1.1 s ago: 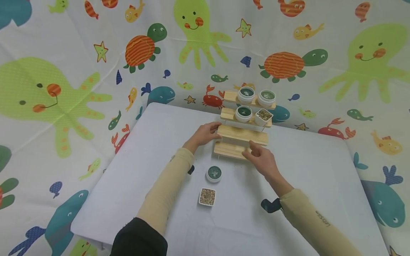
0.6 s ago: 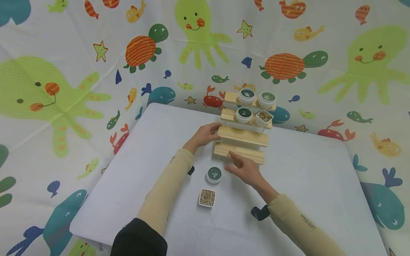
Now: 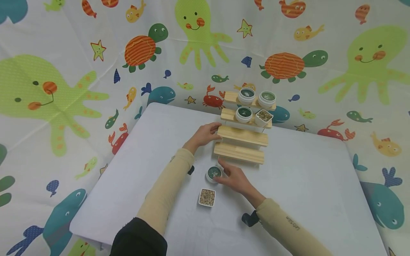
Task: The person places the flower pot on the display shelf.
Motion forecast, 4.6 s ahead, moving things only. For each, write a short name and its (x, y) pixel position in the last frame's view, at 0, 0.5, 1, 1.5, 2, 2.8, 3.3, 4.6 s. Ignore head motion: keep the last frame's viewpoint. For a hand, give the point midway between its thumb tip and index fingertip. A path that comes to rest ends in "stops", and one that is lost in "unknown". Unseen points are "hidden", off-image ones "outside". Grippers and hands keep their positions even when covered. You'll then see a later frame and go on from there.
round white pot with green succulent: (214, 174) (214, 175) (214, 174) (220, 164) (230, 150) (238, 138) (239, 134) (238, 132)
right hand: (212, 170) (211, 173) (211, 173) (217, 163) (227, 149) (236, 135) (238, 132) (238, 131)

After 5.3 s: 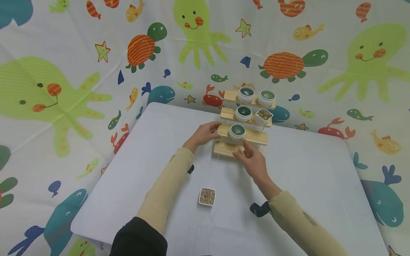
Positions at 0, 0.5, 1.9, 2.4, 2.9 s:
square white pot with pebbles: (207, 196) (207, 196) (207, 197) (209, 194) (220, 174)
right hand: (236, 146) (225, 159) (204, 196) (206, 194) (218, 175)

